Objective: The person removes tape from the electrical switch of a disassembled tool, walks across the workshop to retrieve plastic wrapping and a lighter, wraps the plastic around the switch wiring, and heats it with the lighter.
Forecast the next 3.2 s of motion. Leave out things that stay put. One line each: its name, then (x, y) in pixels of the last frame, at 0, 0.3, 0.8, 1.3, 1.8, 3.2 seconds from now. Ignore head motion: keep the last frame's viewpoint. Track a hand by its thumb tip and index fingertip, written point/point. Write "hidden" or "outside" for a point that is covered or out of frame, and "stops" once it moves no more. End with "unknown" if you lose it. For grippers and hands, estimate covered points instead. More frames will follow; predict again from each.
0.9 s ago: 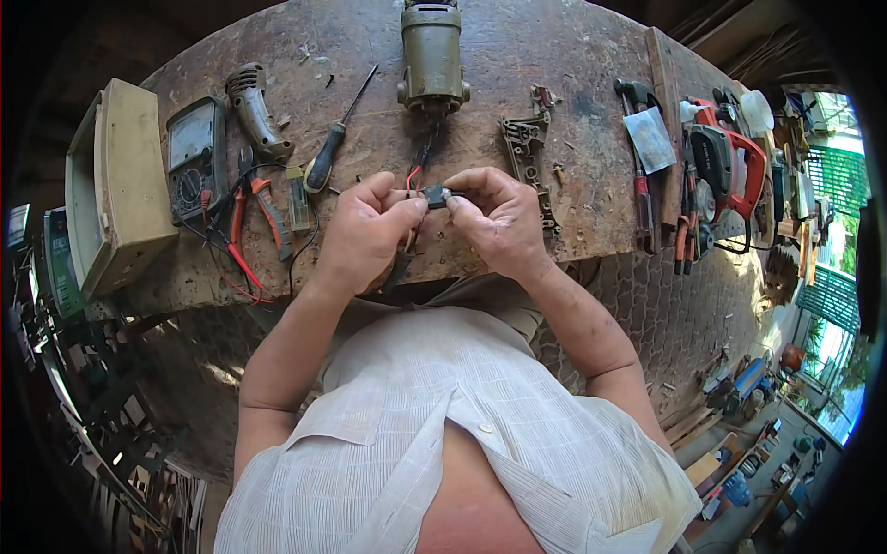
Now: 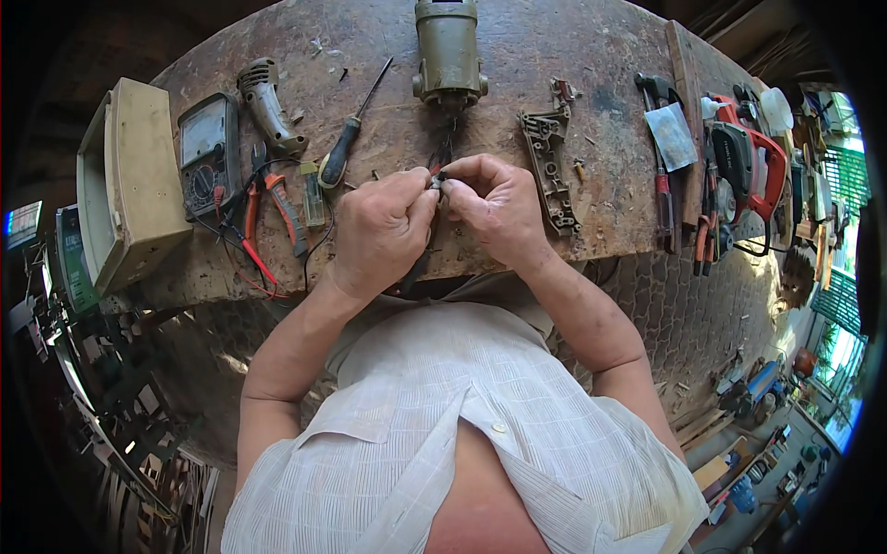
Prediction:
left hand: (430, 193)/(431, 180) (424, 192)/(425, 189) (418, 191)/(414, 196) (418, 188)/(422, 191) (423, 189)/(422, 194) (403, 189)/(407, 179)
right hand: (448, 184)/(442, 177) (448, 187)/(442, 180) (439, 192)/(435, 178) (433, 203)/(434, 184) (445, 191)/(433, 171) (445, 190)/(444, 156)

